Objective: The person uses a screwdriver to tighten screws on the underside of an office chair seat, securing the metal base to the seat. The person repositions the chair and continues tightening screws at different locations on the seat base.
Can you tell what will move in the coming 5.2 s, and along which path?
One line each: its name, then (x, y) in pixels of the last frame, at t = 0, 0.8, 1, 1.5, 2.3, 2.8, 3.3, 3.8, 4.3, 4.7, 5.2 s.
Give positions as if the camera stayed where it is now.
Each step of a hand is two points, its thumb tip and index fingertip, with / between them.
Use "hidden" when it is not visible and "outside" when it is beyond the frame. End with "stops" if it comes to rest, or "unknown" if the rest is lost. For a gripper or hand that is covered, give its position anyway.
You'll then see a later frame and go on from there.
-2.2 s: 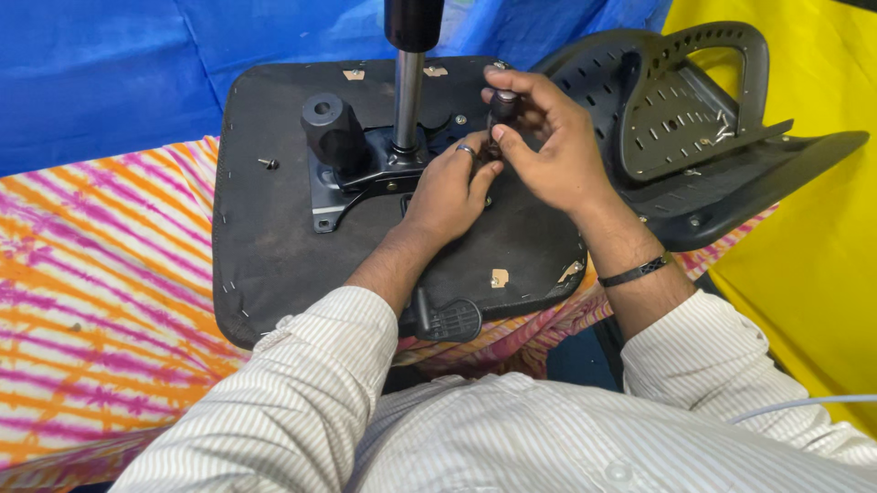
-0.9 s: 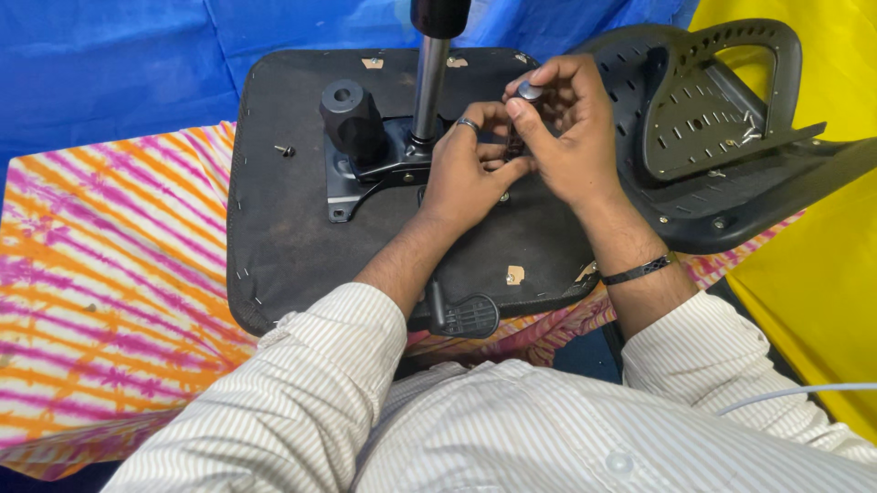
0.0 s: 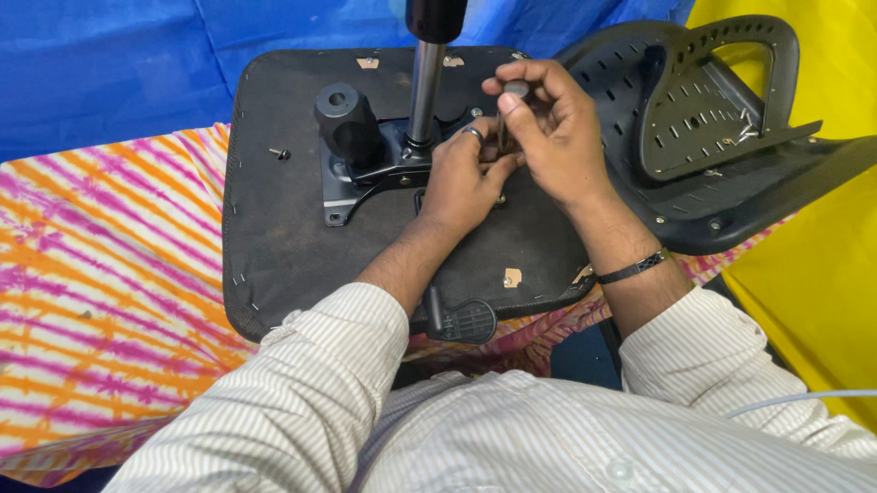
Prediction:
black screwdriver with silver cap: (510, 111) (515, 109) (517, 109) (517, 104) (531, 105) (531, 105) (525, 102) (533, 107) (524, 109) (528, 103) (543, 108)
left hand: (518, 156)/(507, 130) (525, 149)/(504, 125) (523, 145)/(506, 117) (522, 141)/(511, 113) (521, 143)/(511, 111) (527, 145)/(519, 111) (529, 141)/(516, 108) (530, 145)/(518, 110) (530, 143)/(519, 112) (527, 145)/(518, 110) (528, 144)/(519, 105)
right hand: (508, 103)/(509, 83) (511, 109)/(511, 78) (506, 107)/(515, 73) (506, 106)/(515, 74) (515, 110)/(527, 69) (516, 109)/(523, 74) (523, 109)/(532, 68) (513, 111)/(532, 75) (525, 109)/(535, 73) (521, 110)/(534, 75) (531, 100)/(542, 71)

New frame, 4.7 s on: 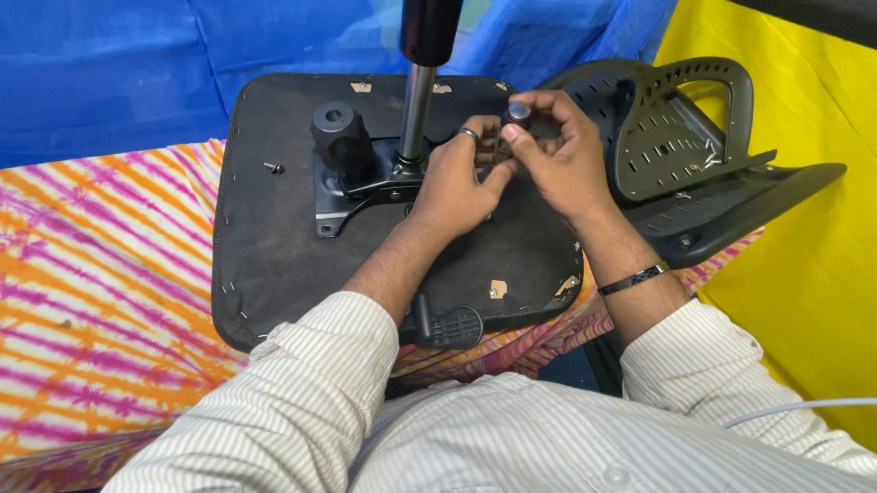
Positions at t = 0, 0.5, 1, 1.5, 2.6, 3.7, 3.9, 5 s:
black screwdriver with silver cap: (514, 126) (527, 130) (526, 121) (537, 119) (533, 136) (502, 131) (504, 134) (534, 141)
left hand: (514, 164)/(505, 132) (514, 164)/(505, 127) (519, 154)/(511, 122) (518, 145)/(518, 116) (530, 163)/(519, 129) (509, 160)/(500, 122) (510, 162)/(500, 127) (521, 175)/(508, 140)
right hand: (507, 132)/(518, 100) (517, 123)/(526, 97) (509, 122)/(527, 93) (530, 118)/(533, 96) (513, 128)/(525, 110) (505, 137)/(512, 89) (496, 145)/(508, 95) (503, 124)/(533, 102)

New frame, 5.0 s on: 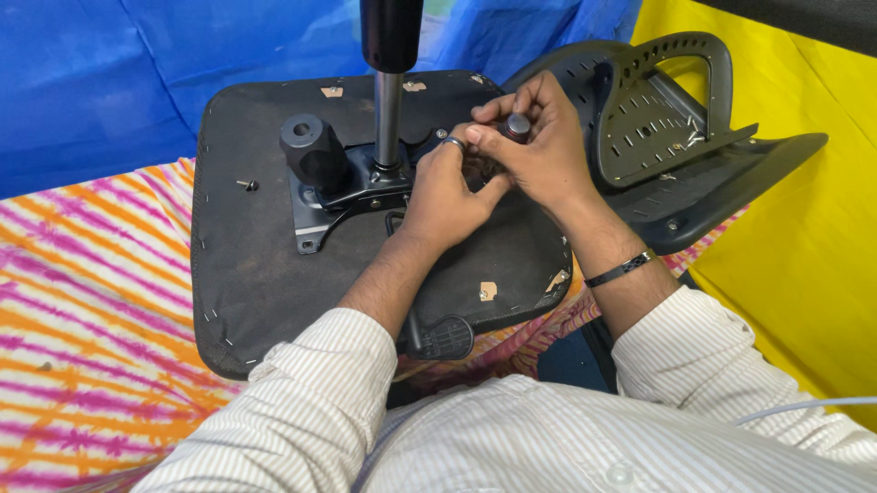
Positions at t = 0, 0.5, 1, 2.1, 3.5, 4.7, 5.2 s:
black screwdriver with silver cap: (510, 136) (507, 137) (492, 128) (493, 145) (523, 142) (525, 136) (516, 140)
left hand: (500, 171)/(484, 136) (501, 172)/(487, 137) (498, 164)/(484, 142) (494, 185)/(478, 157) (516, 185)/(493, 145) (512, 165)/(494, 135) (503, 175)/(490, 146)
right hand: (476, 120)/(506, 95) (476, 121)/(492, 100) (476, 136)/(483, 100) (469, 149)/(489, 118) (496, 131)/(545, 75) (486, 125)/(506, 83) (475, 128)/(504, 102)

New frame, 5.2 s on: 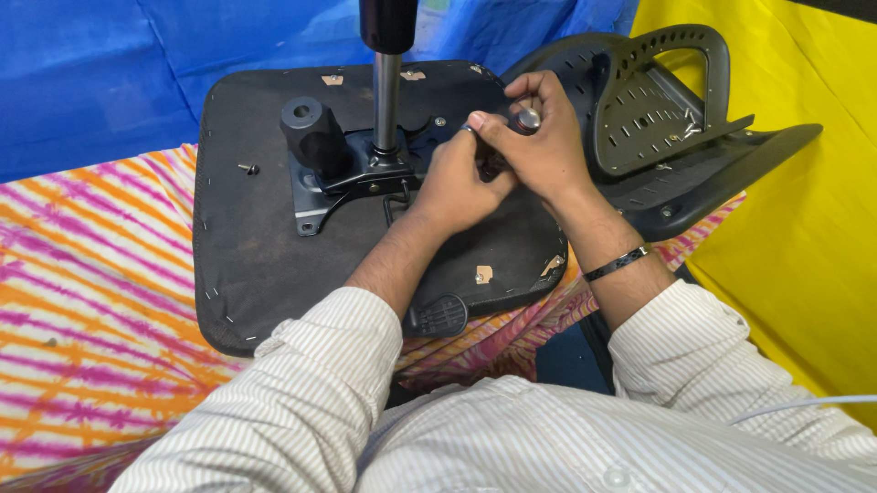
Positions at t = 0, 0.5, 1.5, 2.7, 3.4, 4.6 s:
black screwdriver with silver cap: (519, 130) (512, 116) (508, 140) (497, 132) (494, 126) (488, 118)
right hand: (478, 118)/(508, 92) (492, 113)/(515, 105) (469, 134)/(501, 115) (481, 135)/(481, 108) (482, 135)/(487, 98) (479, 126)/(484, 84)

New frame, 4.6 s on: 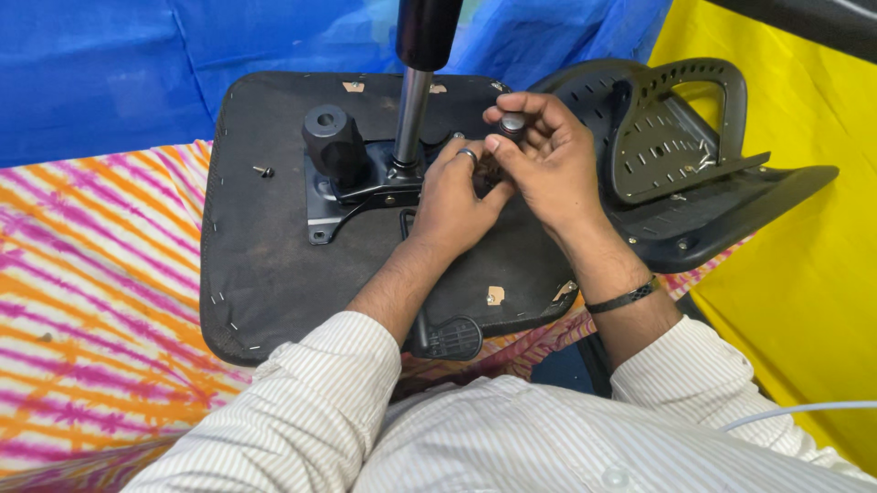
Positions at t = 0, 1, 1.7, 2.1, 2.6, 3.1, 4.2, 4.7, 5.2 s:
black screwdriver with silver cap: (504, 137) (503, 134) (508, 144) (518, 141) (522, 138) (539, 130) (534, 136) (529, 144) (538, 141)
left hand: (507, 181)/(494, 154) (507, 175)/(492, 152) (506, 178)/(495, 146) (507, 179)/(496, 148) (508, 175)/(503, 147) (517, 169)/(513, 144) (527, 182)/(509, 145) (527, 174)/(512, 145) (533, 176)/(512, 136)
right hand: (495, 144)/(503, 104) (497, 143)/(507, 101) (491, 149)/(508, 111) (499, 137)/(514, 111) (498, 137)/(505, 114) (512, 123)/(526, 112) (508, 130)/(540, 113) (504, 134)/(518, 114) (514, 133)/(523, 112)

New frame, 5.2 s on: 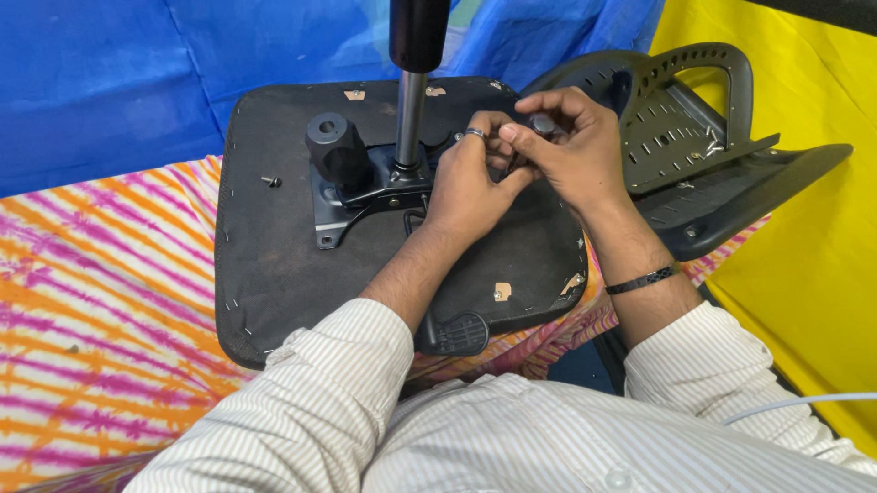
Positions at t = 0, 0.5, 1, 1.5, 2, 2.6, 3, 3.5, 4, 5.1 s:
black screwdriver with silver cap: (534, 136) (527, 131) (509, 127) (516, 133) (510, 133) (524, 137) (536, 143) (525, 129) (505, 140) (499, 160)
left hand: (531, 171)/(509, 132) (526, 159)/(512, 129) (514, 157)/(501, 123) (513, 163)/(505, 129) (514, 171)/(508, 141) (518, 181)/(507, 155) (523, 185)/(500, 156) (502, 169)/(495, 155) (489, 171)/(494, 155) (286, 177)/(277, 170)
right hand: (510, 129)/(519, 108) (512, 141)/(527, 112) (505, 141)/(514, 106) (498, 139)/(508, 108) (501, 144)/(506, 116) (503, 135)/(517, 111) (504, 129)/(534, 120) (505, 136)/(532, 114) (495, 157)/(515, 134) (491, 161)/(513, 136)

